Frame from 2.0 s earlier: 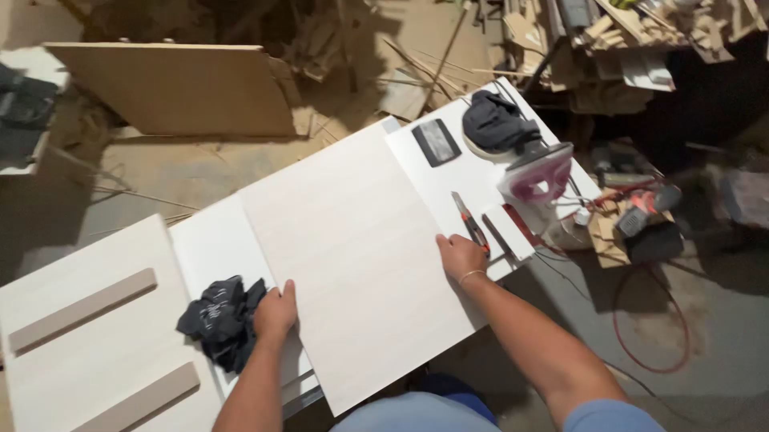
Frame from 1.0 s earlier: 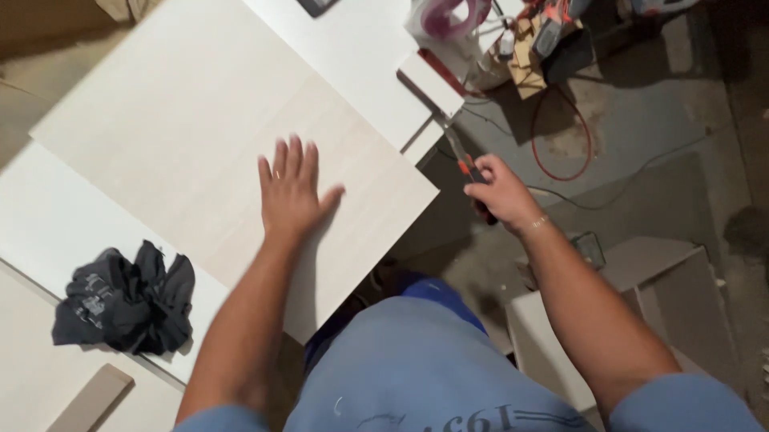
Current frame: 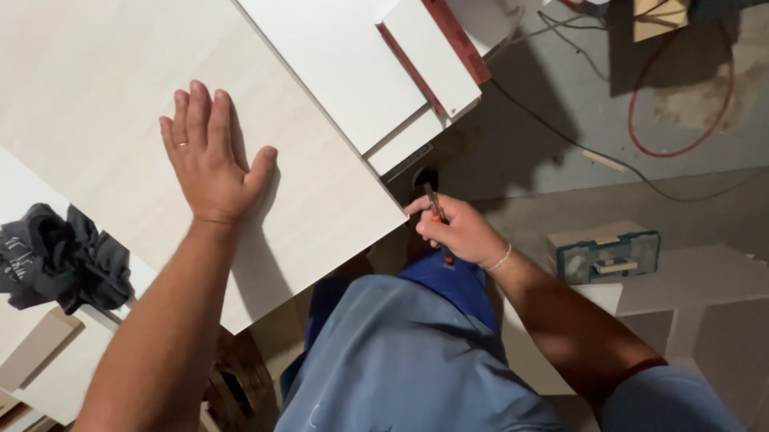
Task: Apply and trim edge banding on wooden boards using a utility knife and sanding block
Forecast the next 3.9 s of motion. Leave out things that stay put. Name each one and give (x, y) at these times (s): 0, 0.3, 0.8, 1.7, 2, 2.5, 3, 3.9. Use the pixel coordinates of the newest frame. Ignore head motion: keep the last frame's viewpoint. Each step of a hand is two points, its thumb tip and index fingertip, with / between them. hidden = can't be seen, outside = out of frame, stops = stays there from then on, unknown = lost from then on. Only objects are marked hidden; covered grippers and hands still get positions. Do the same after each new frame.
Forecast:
black and orange utility knife: (439, 221) (431, 219) (430, 236) (417, 246) (420, 254) (419, 262) (415, 251) (416, 238)
large pale wood-grain board: (168, 120) (178, 121) (185, 136) (179, 157) (182, 160) (182, 161) (190, 156) (200, 138)
left hand: (279, 148)/(224, 93) (268, 149)/(220, 95) stops
right hand: (417, 226)/(409, 208) (430, 201)/(410, 211) (423, 213)/(415, 224) (421, 236)/(402, 235) (421, 236)/(404, 229) (419, 239)/(407, 251) (416, 235)/(404, 245) (419, 233)/(409, 226)

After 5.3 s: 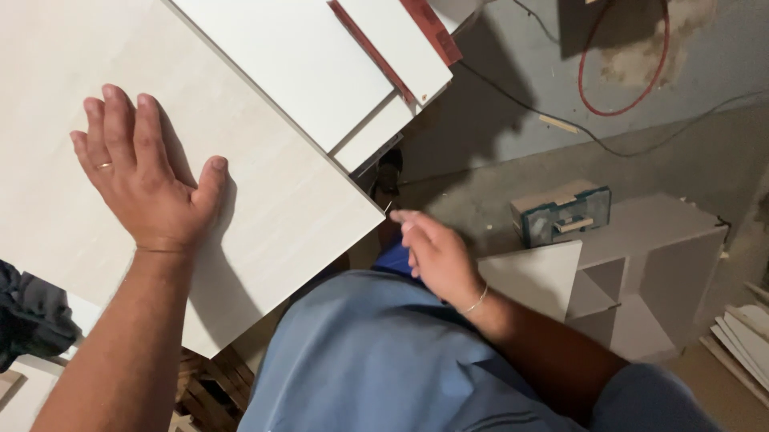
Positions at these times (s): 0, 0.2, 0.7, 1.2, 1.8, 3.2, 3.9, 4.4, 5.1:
black and orange utility knife: hidden (426, 239) (421, 218) (393, 215) (391, 214) (397, 223) stops
large pale wood-grain board: (126, 144) (127, 142) (155, 131) (179, 125) (182, 126) (180, 126) stops
left hand: (219, 157)/(146, 96) (220, 156)/(147, 95) (226, 157)/(155, 96) (231, 152)/(165, 92) stops
right hand: (412, 229)/(390, 222) (407, 209)/(393, 200) (406, 179)/(403, 193) (390, 207)/(382, 214) (387, 203)/(380, 215) (391, 210)/(395, 227) (391, 205)/(381, 215) (387, 203)/(379, 214) (391, 206)/(387, 219)

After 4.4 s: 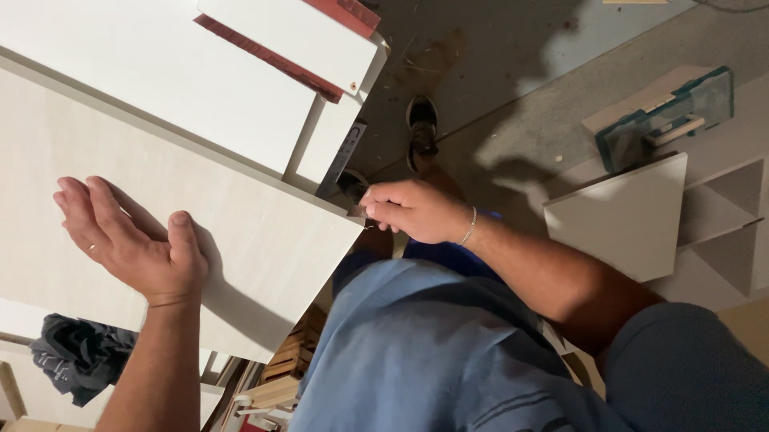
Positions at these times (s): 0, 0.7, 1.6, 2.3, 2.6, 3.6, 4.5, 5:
black and orange utility knife: (380, 222) (383, 226) (413, 244) (425, 244) (388, 232) (397, 275) (400, 273) (392, 288)
large pale wood-grain board: (113, 212) (111, 212) (81, 207) (77, 253) (92, 258) (107, 259) (90, 299) (110, 297)
left hand: (176, 215)/(92, 180) (176, 215)/(92, 179) (175, 215)/(90, 182) (178, 221)/(86, 188) (177, 221)/(84, 191) (174, 224)/(92, 196) (196, 329)/(144, 254) (196, 328)/(143, 258)
right hand: (370, 209)/(366, 221) (375, 211)/(376, 225) (372, 220)/(384, 231) (406, 223)/(404, 226) (383, 231)/(388, 236) (372, 233)/(373, 250) (374, 233)/(374, 245) (370, 253)/(368, 261)

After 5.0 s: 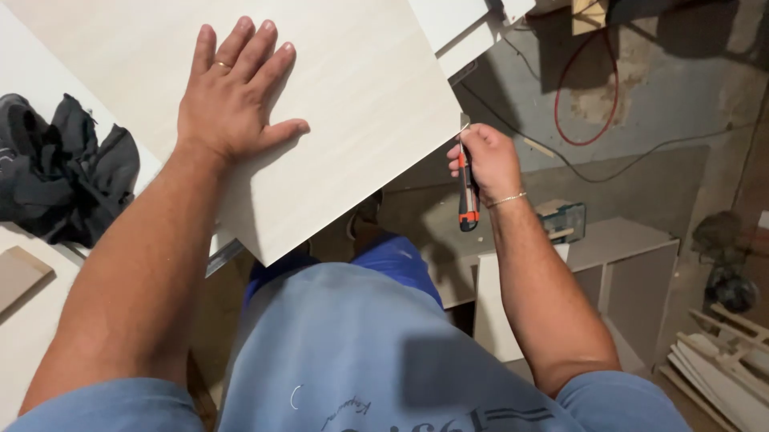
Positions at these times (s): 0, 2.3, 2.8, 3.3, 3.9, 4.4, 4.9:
black and orange utility knife: (466, 175) (326, 268) (292, 296) (341, 275) (482, 171) (477, 125) (475, 120)
large pale wood-grain board: (246, 54) hidden hidden (265, 94) (262, 65) stops
right hand: (464, 136)/(458, 144) (324, 231)/(316, 242) (283, 260)/(277, 274) (336, 270)/(339, 271) (479, 131)/(466, 138) (476, 117)/(471, 134) (475, 117)/(478, 132)

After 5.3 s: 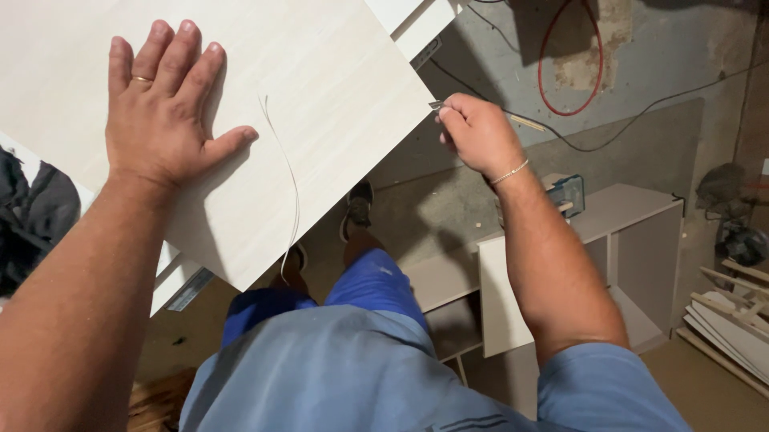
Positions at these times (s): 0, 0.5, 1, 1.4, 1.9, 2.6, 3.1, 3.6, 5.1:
black and orange utility knife: (449, 118) (454, 158) (445, 164) (439, 168) (413, 195) (394, 208) (337, 263) (330, 275) (276, 328)
right hand: (449, 113)/(442, 129) (442, 112)/(434, 123) (436, 121)/(426, 129) (432, 124)/(421, 132) (405, 149)/(394, 158) (387, 168)/(376, 174) (327, 225)/(318, 234) (319, 235)/(308, 241) (260, 291)/(253, 302)

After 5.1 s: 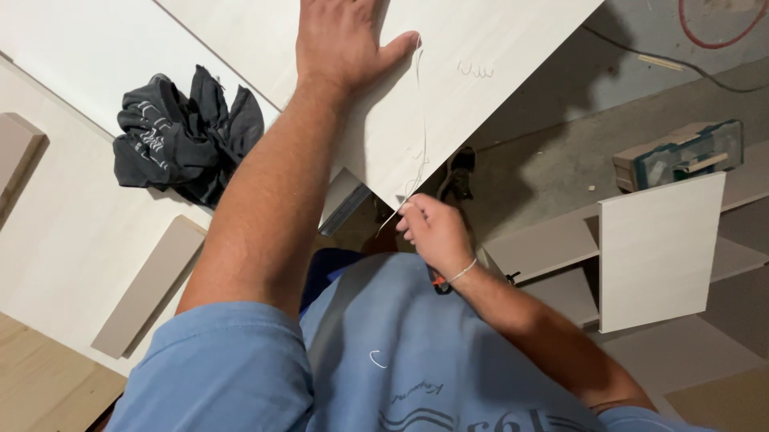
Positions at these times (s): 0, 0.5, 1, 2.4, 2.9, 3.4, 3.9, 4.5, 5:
black and orange utility knife: (423, 246) (421, 268) (495, 228) (427, 246) (424, 247) (419, 254) (511, 240) outside outside
large pale wood-grain board: hidden hidden (382, 8) hidden hidden hidden outside outside outside
thin white edge banding strip: (424, 138) (411, 175) (481, 208) hidden hidden hidden hidden hidden hidden
right hand: (408, 209)/(400, 221) (391, 234)/(386, 248) (477, 219)/(472, 222) (405, 211)/(403, 226) (403, 213)/(401, 225) (393, 225)/(396, 240) (508, 202)/(498, 206) outside outside

